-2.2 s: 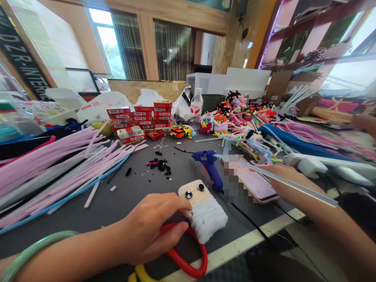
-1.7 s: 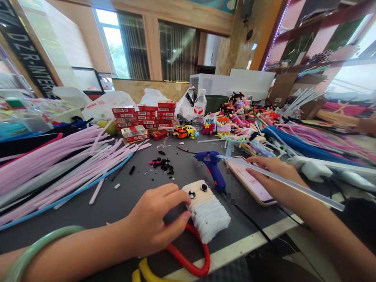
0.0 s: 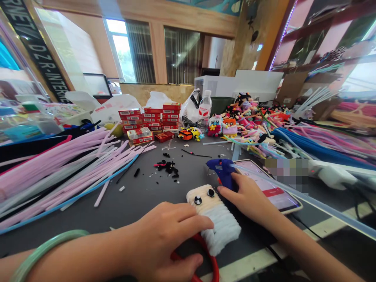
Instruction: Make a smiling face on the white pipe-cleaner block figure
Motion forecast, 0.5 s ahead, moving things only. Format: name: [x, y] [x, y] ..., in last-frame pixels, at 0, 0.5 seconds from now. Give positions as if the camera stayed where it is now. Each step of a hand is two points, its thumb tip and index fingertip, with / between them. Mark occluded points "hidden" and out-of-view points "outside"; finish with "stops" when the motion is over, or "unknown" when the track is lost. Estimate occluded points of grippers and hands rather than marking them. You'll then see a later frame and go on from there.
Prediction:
left hand: [195, 256]/[213, 234] [196, 251]/[218, 225]

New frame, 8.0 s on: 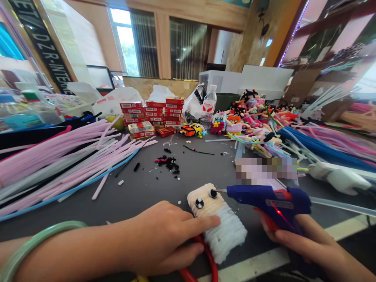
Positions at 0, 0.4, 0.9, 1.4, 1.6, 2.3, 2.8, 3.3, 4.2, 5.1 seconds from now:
blue hot glue gun: [276, 204] [274, 201] [263, 184] [254, 169] [249, 162] [224, 163] [226, 166] stops
left hand: [199, 246]/[219, 225] [200, 247]/[219, 225] [199, 250]/[217, 224] [187, 215]/[193, 209] [171, 183]/[175, 185] [169, 185]/[179, 183] [167, 183]/[181, 180] [173, 182]/[196, 180] [179, 191]/[191, 193] [188, 190]/[189, 195]

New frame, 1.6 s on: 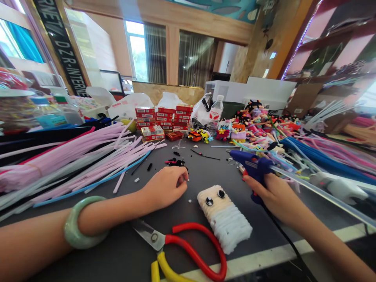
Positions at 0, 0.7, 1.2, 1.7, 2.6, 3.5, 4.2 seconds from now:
blue hot glue gun: [255, 167] [231, 168] [232, 171] stops
white pipe-cleaner block figure: [224, 217] [224, 217] [224, 217] [226, 217] [230, 220] stops
left hand: [184, 182]/[187, 184] [181, 184]/[189, 184] [179, 182]/[191, 180] [186, 181]/[206, 181] [191, 190]/[201, 192] [198, 190]/[199, 194] [226, 184]/[222, 188]
right hand: [245, 176]/[254, 189] [224, 177]/[230, 178] [244, 195]/[250, 182] [251, 240]/[244, 239] [243, 245]/[239, 226] stops

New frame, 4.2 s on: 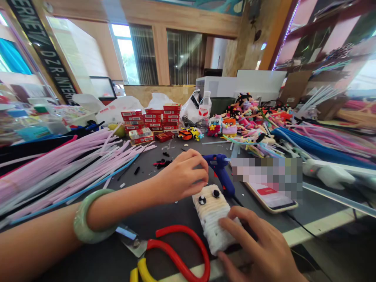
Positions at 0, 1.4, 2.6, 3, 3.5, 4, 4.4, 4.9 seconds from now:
left hand: [207, 182]/[205, 186] [214, 185]/[216, 191] [196, 180]/[221, 191] stops

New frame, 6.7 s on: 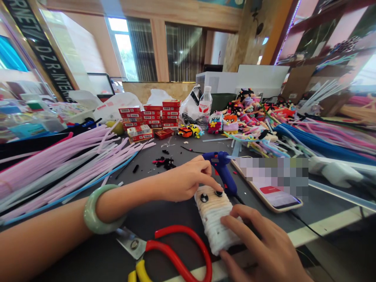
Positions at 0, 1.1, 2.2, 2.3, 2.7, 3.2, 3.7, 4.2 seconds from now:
left hand: [196, 180]/[224, 193] [190, 181]/[223, 193] [198, 181]/[219, 185] [198, 180]/[220, 185] [203, 178]/[221, 183] [206, 175]/[207, 182] [196, 167]/[198, 172] [196, 173]/[199, 179]
right hand: [229, 243]/[223, 223] [230, 243]/[223, 223] [290, 198]/[281, 197] [303, 197]/[291, 199] [297, 198]/[281, 198] [302, 188]/[276, 179] [300, 188]/[282, 188] [290, 195]/[290, 207]

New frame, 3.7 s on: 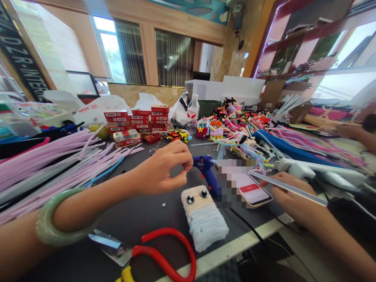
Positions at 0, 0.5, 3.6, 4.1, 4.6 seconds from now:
left hand: [182, 172]/[184, 176] [182, 177]/[185, 183] [170, 191]/[148, 202] [171, 191]/[152, 199] [176, 191]/[153, 197]
right hand: [271, 186]/[258, 188] [263, 193]/[264, 204] unknown

